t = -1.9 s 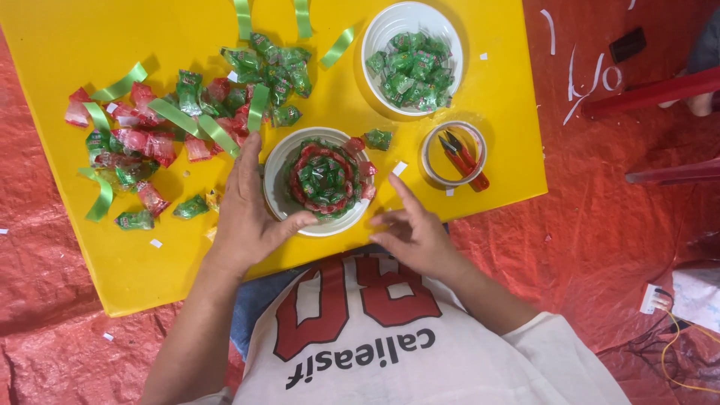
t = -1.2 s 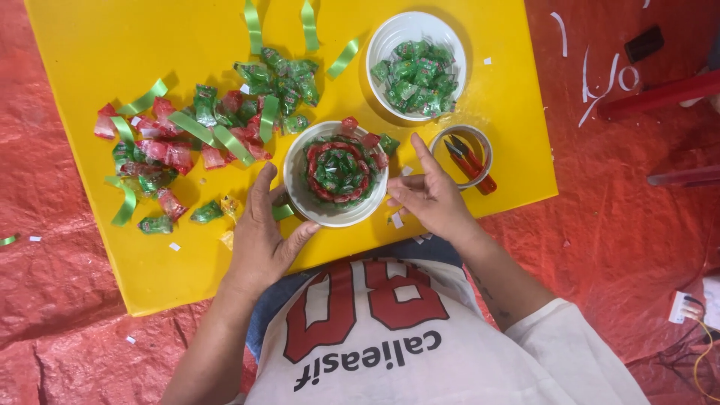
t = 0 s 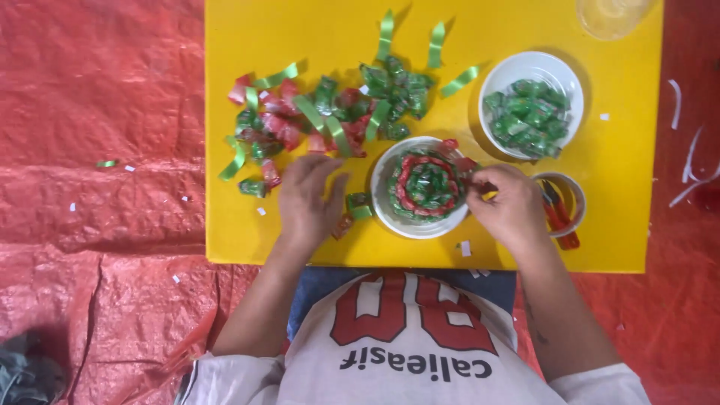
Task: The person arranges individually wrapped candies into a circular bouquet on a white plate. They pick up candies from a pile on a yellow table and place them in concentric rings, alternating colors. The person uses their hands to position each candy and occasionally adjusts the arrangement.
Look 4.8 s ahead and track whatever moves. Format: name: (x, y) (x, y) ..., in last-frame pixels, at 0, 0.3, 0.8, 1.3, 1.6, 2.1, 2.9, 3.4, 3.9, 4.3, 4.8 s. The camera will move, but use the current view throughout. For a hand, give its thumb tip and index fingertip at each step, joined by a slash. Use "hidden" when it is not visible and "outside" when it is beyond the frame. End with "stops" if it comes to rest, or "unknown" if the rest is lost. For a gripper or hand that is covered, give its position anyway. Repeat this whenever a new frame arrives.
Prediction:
red wrapped candy: hidden hidden (282, 163) (354, 210) (391, 238) (438, 239) (479, 213) (465, 210) stops
red wrapped candy: hidden hidden hidden (343, 217) (371, 239) (366, 227) (352, 190) (382, 167) (375, 166) stops
left hand: (346, 175)/(344, 162) (328, 160)/(315, 146) (303, 149)/(302, 148) (335, 207)/(353, 210) (367, 226)/(386, 235) (344, 220)/(373, 226) (343, 191)/(353, 193) (373, 165)/(383, 169) (364, 167)/(376, 169) stops
right hand: (472, 189)/(471, 181) (479, 191)/(474, 173) (518, 201)/(526, 183) (417, 241)/(422, 196) (405, 247)/(397, 228) (439, 249)/(432, 237) (482, 223)/(483, 216) (468, 212)/(470, 212) (465, 208)/(465, 210) (462, 214)/(465, 204) (458, 219)/(460, 208)

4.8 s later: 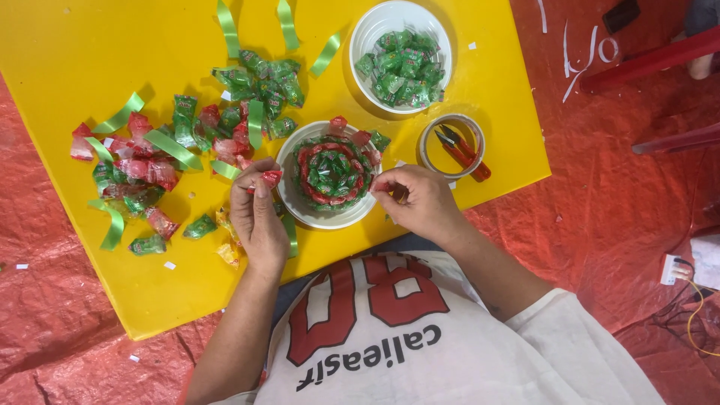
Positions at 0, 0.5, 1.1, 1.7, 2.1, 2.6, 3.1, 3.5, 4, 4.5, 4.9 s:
red wrapped candy: (375, 188) (375, 188) (374, 188) (382, 160) stops
red wrapped candy: (269, 179) (269, 179) (271, 179) (262, 197) (321, 222) (413, 195) (413, 172) (396, 183) (387, 186) stops
left hand: (256, 183)/(271, 181) (257, 182)/(270, 182) (259, 183)/(271, 181) (263, 203)/(270, 197) (311, 236)/(323, 220) (319, 231)/(304, 211) (322, 228)/(315, 228) (345, 224)/(341, 232) (354, 232)/(346, 225) (307, 216)/(302, 208) (304, 209)/(301, 201)
right hand: (375, 195)/(373, 184) (376, 194)/(372, 183) (378, 192)/(373, 181) (389, 212)/(385, 198) (338, 238)/(324, 204) (417, 207)/(414, 190) (419, 189)/(417, 168) (396, 197)/(393, 183) (387, 196)/(381, 184) stops

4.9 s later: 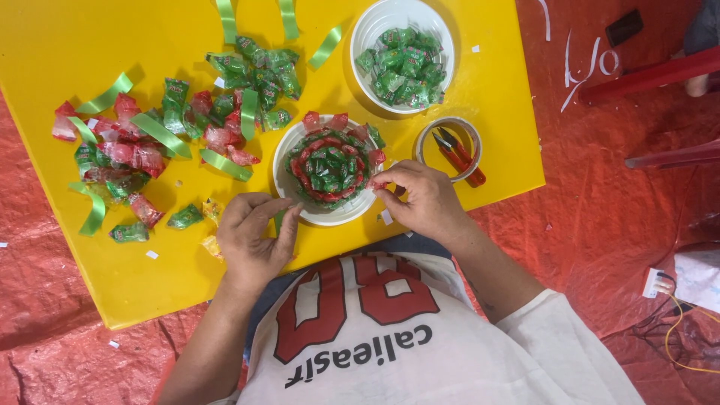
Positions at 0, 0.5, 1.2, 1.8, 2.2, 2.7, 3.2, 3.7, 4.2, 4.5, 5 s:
red wrapped candy: hidden hidden hidden hidden hidden hidden hidden hidden (46, 139) (138, 166) (124, 176)
red wrapped candy: hidden hidden hidden hidden hidden hidden hidden hidden (105, 156) (190, 182) (188, 158)
left hand: (293, 204)/(291, 196) (302, 206)/(290, 192) (306, 205)/(286, 187) (277, 200)/(264, 186) (154, 174)/(150, 165) (220, 143)/(215, 133) (141, 171)/(116, 160) (145, 163)/(134, 160) (70, 163)/(79, 147) (148, 192)/(162, 175) (144, 181)/(146, 160)
right hand: (378, 193)/(374, 180) (380, 192)/(375, 181) (376, 194)/(369, 182) (380, 193)/(377, 178) (397, 189)/(398, 174) (401, 189)/(400, 178) stops

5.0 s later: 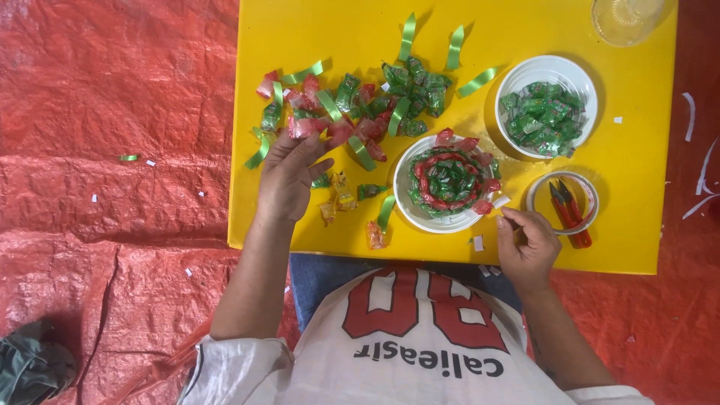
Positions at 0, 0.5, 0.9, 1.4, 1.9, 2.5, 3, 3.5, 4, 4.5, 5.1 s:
red wrapped candy: (305, 127) (386, 194) (435, 234) (540, 217) (505, 212) (482, 205) (482, 207) (478, 206) (475, 209) (473, 211) hidden
left hand: (317, 135)/(322, 121) (400, 212)/(402, 204) (439, 244)/(439, 240) (418, 217)/(416, 214) (424, 222)/(421, 227) (423, 221)/(419, 228) (437, 223)/(420, 179) (436, 227)/(420, 169) (436, 229)/(421, 170) (437, 228)/(420, 171) (440, 234)/(442, 234)
right hand: (502, 217)/(503, 208) (461, 241)/(461, 229) (433, 240)/(432, 226) (529, 223)/(542, 213) (501, 224)/(508, 208) (478, 220)/(480, 214) (480, 224)/(485, 217) (475, 221)/(475, 214) (472, 218)/(471, 212) (475, 231)/(475, 213) (484, 220)/(475, 216)

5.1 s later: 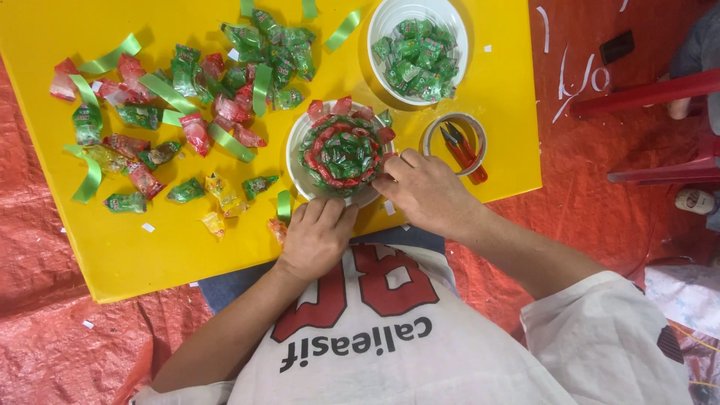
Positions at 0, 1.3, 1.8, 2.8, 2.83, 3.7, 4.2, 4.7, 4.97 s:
left hand: (350, 213)/(352, 213) (351, 219)/(350, 208) (205, 135)/(194, 126) (356, 208)/(355, 212) stops
right hand: (389, 186)/(381, 184) (421, 167)/(421, 153) (407, 199)/(416, 162) (397, 184)/(384, 184) (396, 185)/(383, 185) (390, 189)/(377, 186) (406, 169)/(399, 152) (395, 172)/(392, 154) (393, 173)/(390, 150)

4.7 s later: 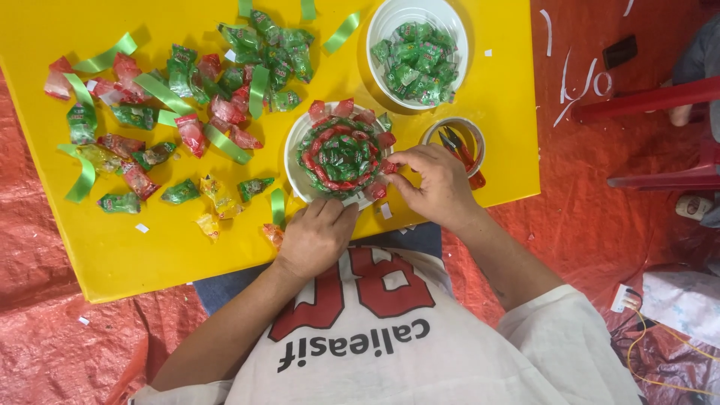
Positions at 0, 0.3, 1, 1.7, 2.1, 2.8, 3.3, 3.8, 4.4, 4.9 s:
red wrapped candy: (388, 168) (389, 168) (385, 145) (385, 145) (385, 145) (385, 145) (385, 145) (385, 145) (385, 145) hidden
red wrapped candy: (191, 135) (191, 135) (191, 135) (172, 125) (160, 133) hidden hidden (203, 140) (271, 161) (296, 148)
green ribbon strip: (227, 144) (227, 144) (227, 144) (227, 144) (227, 144) (194, 131) (189, 124) (137, 146) (214, 190) (210, 191)
left hand: (350, 214)/(348, 217) (351, 213)/(349, 216) (205, 157)/(194, 145) (178, 135)/(171, 100) (163, 136)/(152, 101) (150, 134)/(149, 112) (161, 123)/(146, 112) (188, 134)/(180, 131) (269, 171)/(254, 145) (266, 179)/(253, 143)
right hand: (391, 177)/(388, 159) (389, 179)/(386, 155) (409, 177)/(420, 134) (401, 183)/(406, 146) (409, 168)/(413, 135) (403, 173)/(405, 140) (403, 172)/(402, 139) (374, 200)/(378, 167) (289, 173)/(273, 162) (313, 139)/(305, 142)

